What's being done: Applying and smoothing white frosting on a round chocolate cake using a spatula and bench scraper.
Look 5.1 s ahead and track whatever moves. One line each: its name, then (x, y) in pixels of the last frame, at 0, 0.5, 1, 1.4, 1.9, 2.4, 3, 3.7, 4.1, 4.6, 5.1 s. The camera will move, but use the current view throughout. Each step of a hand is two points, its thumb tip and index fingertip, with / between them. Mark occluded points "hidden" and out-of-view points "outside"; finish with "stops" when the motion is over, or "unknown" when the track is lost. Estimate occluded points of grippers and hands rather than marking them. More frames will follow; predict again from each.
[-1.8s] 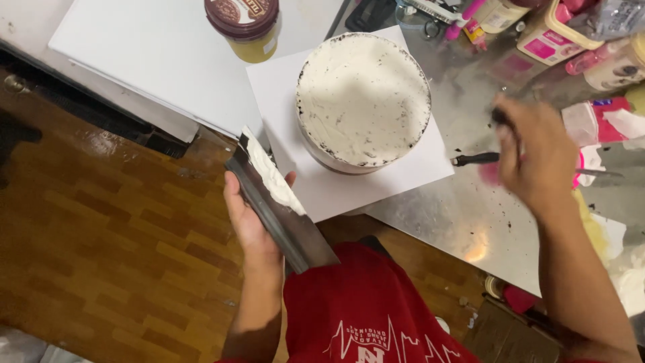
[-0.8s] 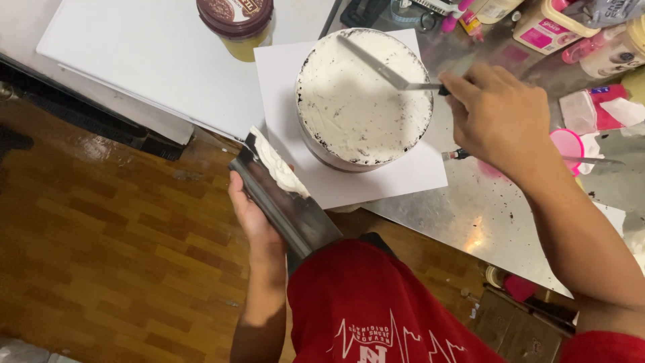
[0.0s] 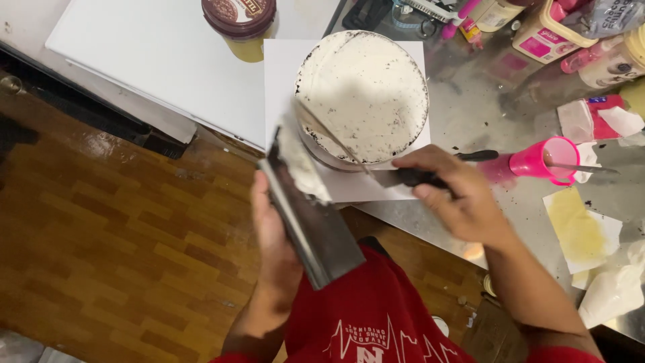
round white-frosted cake on square white board: (361, 100) (361, 100) (366, 107) (365, 113) (372, 110) (372, 110) (372, 110) (372, 110) (375, 117) (370, 113) (371, 111)
long offset spatula with black handle: (371, 174) (388, 206) (464, 91) (434, 68) (429, 77) (403, 134) (387, 201) (479, 107) (454, 81) (429, 56) (414, 81)
metal bench scraper with frosting: (310, 212) (303, 220) (291, 206) (299, 220) (301, 210) (290, 202) (360, 227) (306, 228) (277, 198) (311, 243) (303, 219)
left hand: (260, 173)/(290, 158) (259, 182)/(287, 166) (240, 192)/(265, 177) (248, 200)/(281, 181) (250, 193)/(278, 175) (238, 186)/(265, 168) (301, 178)/(344, 184) (254, 204)/(289, 184) (228, 177)/(264, 154) (264, 209)/(311, 202) (256, 193)/(297, 180)
right hand: (416, 189)/(402, 165) (435, 203)/(422, 185) (509, 111)/(507, 86) (480, 82)/(477, 65) (481, 93)/(473, 76) (456, 145)/(437, 124) (414, 214)/(407, 188) (525, 136)/(526, 111) (503, 104)/(499, 85) (477, 65)/(470, 51) (469, 85)/(455, 73)

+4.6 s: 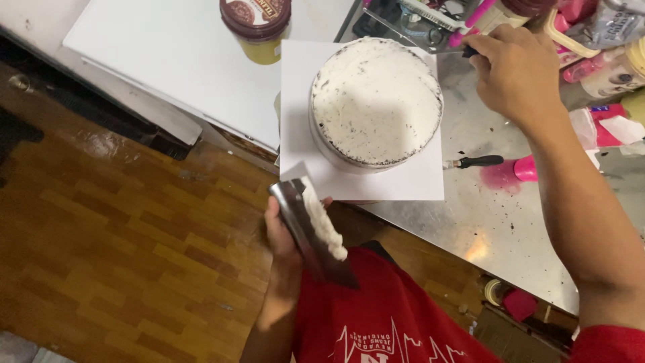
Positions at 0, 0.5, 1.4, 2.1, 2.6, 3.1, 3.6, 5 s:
long offset spatula with black handle: (431, 52) (417, 75) (400, 156) (393, 181) (466, 88) (446, 83) (420, 99) (375, 182)
metal bench scraper with frosting: (313, 232) (307, 209) (307, 199) (324, 200) (283, 199) (300, 192) (301, 194) (354, 201)
left hand: (269, 197)/(315, 192) (261, 182)/(301, 171) (255, 170)/(284, 167) (283, 152)/(315, 140) (240, 178)/(262, 162) (256, 174)/(279, 155) (257, 175)/(282, 157) (310, 160)/(345, 161)
right hand: (477, 61)/(471, 48) (469, 80)/(456, 68) (437, 179)/(419, 159) (445, 188)/(437, 168) (506, 114)/(509, 94) (486, 105)/(487, 90) (463, 124)/(456, 98) (407, 194)/(403, 168)

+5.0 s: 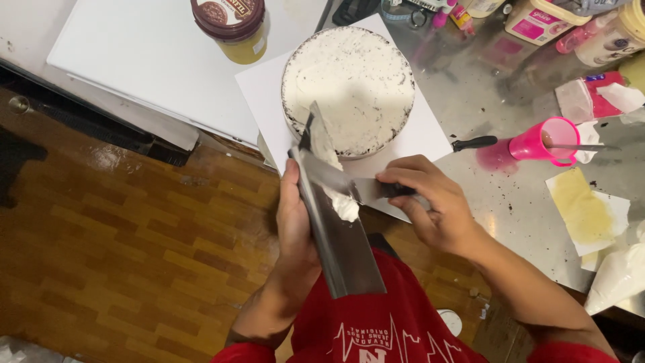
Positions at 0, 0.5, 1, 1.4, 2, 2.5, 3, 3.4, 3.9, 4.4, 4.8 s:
long offset spatula with black handle: (358, 190) (454, 104) (412, 88) (369, 133) (402, 80) (360, 119) (421, 129) (452, 138) (407, 175) (434, 94) (398, 105)
metal bench scraper with frosting: (337, 212) (267, 197) (276, 218) (259, 199) (289, 208) (282, 201) (275, 202) (288, 204) (300, 208) (317, 216) (323, 218)
left hand: (288, 173)/(324, 172) (215, 172)/(240, 158) (226, 202)/(253, 183) (208, 189)/(240, 168) (238, 190)/(267, 169) (233, 188)/(259, 171) (226, 188)/(250, 168) (238, 186)/(271, 165) (251, 188)/(285, 168) (271, 192)/(303, 178) (277, 193)/(307, 177)
right hand: (393, 198)/(385, 173) (494, 141)/(487, 116) (455, 112)/(451, 90) (424, 155)/(405, 127) (442, 104)/(435, 80) (410, 128)/(399, 109) (472, 144)/(457, 120) (501, 160)/(492, 136) (458, 194)/(447, 169) (482, 115)/(476, 93) (444, 117)/(437, 101)

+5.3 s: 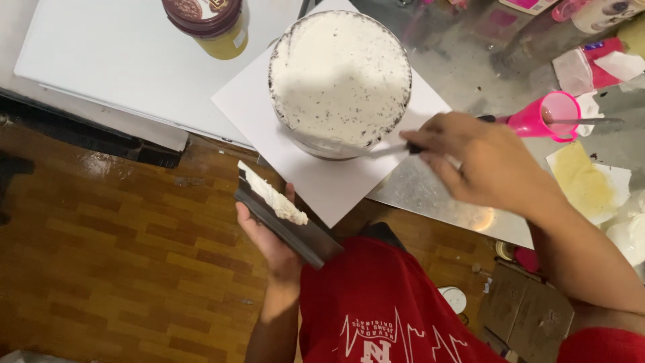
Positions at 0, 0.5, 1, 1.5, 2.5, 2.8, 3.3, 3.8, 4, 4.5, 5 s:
long offset spatula with black handle: (369, 153) (377, 70) (374, 129) (380, 141) (342, 176) (363, 178) (426, 145) (462, 105) (445, 136) (433, 172) (586, 221)
metal bench scraper with frosting: (287, 217) (300, 228) (276, 214) (282, 215) (343, 235) (351, 237) (259, 239) (263, 217) (262, 215) (402, 252) (493, 257)
left hand: (237, 206)/(257, 180) (244, 217)/(272, 195) (220, 210)/(247, 181) (225, 207)/(256, 181) (285, 187)/(326, 181) (302, 193)/(335, 177) (198, 204)/(231, 192) (206, 203)/(232, 182) (206, 203)/(230, 182) (352, 184)/(405, 191) (460, 184)/(496, 201)
right hand: (427, 157)/(407, 138) (425, 82)/(419, 62) (424, 140)/(404, 118) (436, 141)/(416, 124) (376, 188)/(373, 162) (402, 182)/(394, 162) (476, 158)/(470, 145) (513, 120)/(501, 102) (502, 149)/(487, 132) (455, 202)/(459, 179) (581, 243)/(558, 224)

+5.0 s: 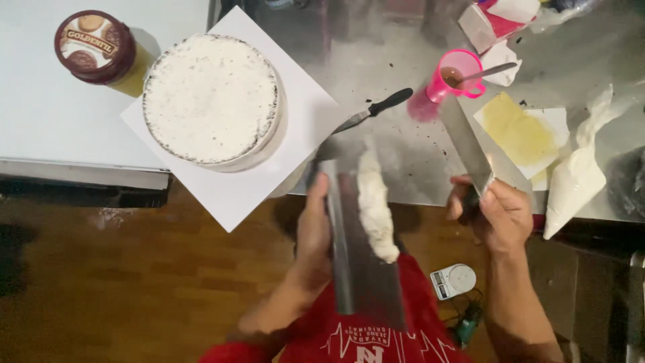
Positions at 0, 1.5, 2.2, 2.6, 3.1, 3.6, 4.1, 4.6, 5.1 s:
round white-frosted cake on square white board: (214, 103) (214, 103) (214, 103) (214, 103) (232, 112) (232, 120) (230, 119) (224, 117) (214, 109)
long offset spatula with black handle: (480, 173) (439, 142) (439, 142) (439, 142) (439, 142) (439, 142) (439, 142) (439, 142) (434, 145)
metal bench scraper with frosting: (363, 240) (388, 153) (398, 153) stops
left hand: (312, 178)/(362, 183) (371, 118)/(365, 131) (379, 180)/(375, 163) (194, 218)/(189, 208) (170, 201)/(170, 193) (174, 211)/(176, 198) (173, 208)/(176, 203) (170, 210)/(178, 198) (350, 236)/(340, 240)
right hand: (477, 198)/(456, 184) (410, 192)/(402, 191) (419, 188)/(415, 175) (377, 178)/(355, 177) (326, 190)/(322, 165) (364, 165)/(358, 156) (400, 100)/(392, 86) (451, 124)/(442, 115) (461, 156)/(458, 140)

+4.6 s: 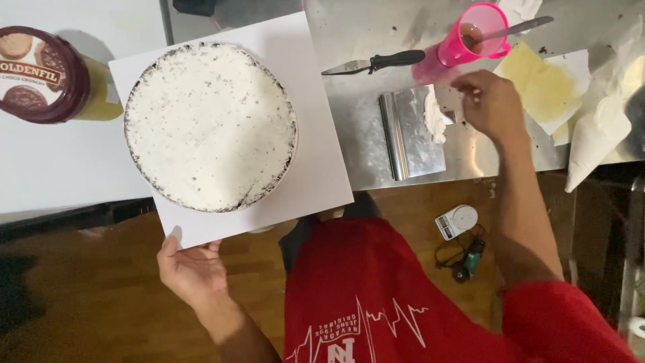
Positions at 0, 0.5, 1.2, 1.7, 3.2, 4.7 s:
round white-frosted cake on square white board: (211, 127) (199, 119) stops
long offset spatula with black handle: (450, 116) (446, 117) (555, 81) (231, 72) (476, 92) (458, 92)
metal bench scraper with frosting: (413, 133) (413, 133) (398, 120) (397, 123) (392, 114) (391, 115)
left hand: (169, 238)/(174, 219) (365, 228)/(355, 232) (408, 168)/(395, 134) (412, 168)/(397, 134) (407, 168)/(394, 131) (404, 164)/(391, 131)
right hand: (466, 93)/(455, 83) (476, 125)/(472, 108) (581, 116)/(582, 102) (308, 90)/(286, 60) (500, 112)/(500, 94) (481, 112)/(479, 94)

